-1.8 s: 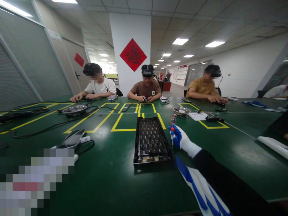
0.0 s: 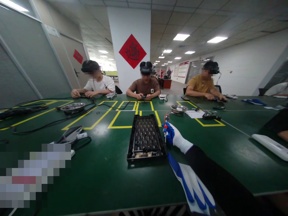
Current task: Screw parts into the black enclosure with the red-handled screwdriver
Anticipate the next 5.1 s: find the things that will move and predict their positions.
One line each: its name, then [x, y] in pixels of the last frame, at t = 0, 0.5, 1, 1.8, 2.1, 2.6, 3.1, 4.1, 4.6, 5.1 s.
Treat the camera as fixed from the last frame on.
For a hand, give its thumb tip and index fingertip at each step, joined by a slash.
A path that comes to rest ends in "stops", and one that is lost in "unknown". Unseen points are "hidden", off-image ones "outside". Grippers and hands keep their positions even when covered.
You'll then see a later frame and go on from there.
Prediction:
red-handled screwdriver: [166, 125] [167, 124] [161, 111] [154, 121] [153, 123] [154, 122] [155, 124] [155, 124] [156, 124] [164, 118]
right hand: [167, 123]/[164, 126] [169, 122]/[165, 124] [159, 115]/[154, 115] [155, 124]/[151, 121] [155, 125]/[149, 125] [155, 124]/[149, 124] [154, 125]/[152, 126] [154, 127]/[151, 126] [155, 125]/[152, 125] [163, 119]/[161, 120]

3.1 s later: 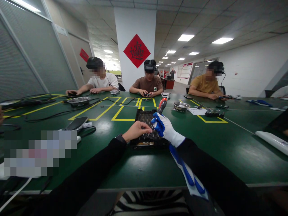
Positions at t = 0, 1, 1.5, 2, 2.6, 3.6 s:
red-handled screwdriver: [159, 113] [158, 113] [159, 113] [167, 108] [165, 120] [163, 124]
left hand: [153, 131]/[151, 132] [153, 133]/[152, 133] [153, 132]/[152, 133] [146, 121]/[148, 124] [139, 118]/[140, 121] [138, 122]/[138, 120]
right hand: [158, 113]/[155, 115] [157, 115]/[155, 115] [159, 113]/[156, 114] [167, 109]/[164, 110] [164, 120]/[163, 115] [165, 118]/[167, 119]

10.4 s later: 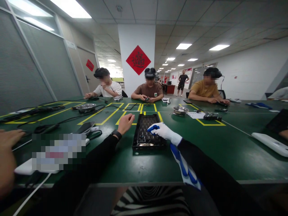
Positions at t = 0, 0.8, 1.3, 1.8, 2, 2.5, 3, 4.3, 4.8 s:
left hand: [135, 115]/[135, 120] [149, 131]/[149, 130] [147, 130]/[148, 131] [147, 129]/[148, 130] [147, 130]/[148, 131] [148, 131]/[148, 132] [145, 126]/[146, 128] stops
right hand: [153, 132]/[149, 130] [151, 130]/[152, 128] [150, 131]/[149, 129] [152, 127]/[151, 125] [150, 130]/[149, 128] [150, 131]/[151, 131] [155, 138]/[154, 139] [152, 141]/[154, 141] [152, 141]/[155, 140]

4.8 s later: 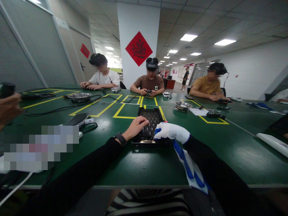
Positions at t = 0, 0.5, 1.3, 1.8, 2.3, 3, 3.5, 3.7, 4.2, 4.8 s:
red-handled screwdriver: hidden hidden hidden [168, 127] [168, 120] [168, 105] [162, 108] [163, 110] stops
left hand: [148, 121]/[149, 125] [154, 124]/[154, 135] [156, 127]/[155, 138] [142, 116]/[144, 119] [141, 118]/[142, 121] [158, 119]/[158, 124] [160, 130]/[159, 131] [159, 131]/[158, 132] [158, 132]/[158, 133] [159, 134]/[158, 134]
right hand: [156, 139]/[159, 137] [156, 139]/[159, 137] [157, 132]/[160, 133] [171, 126]/[165, 122] unknown

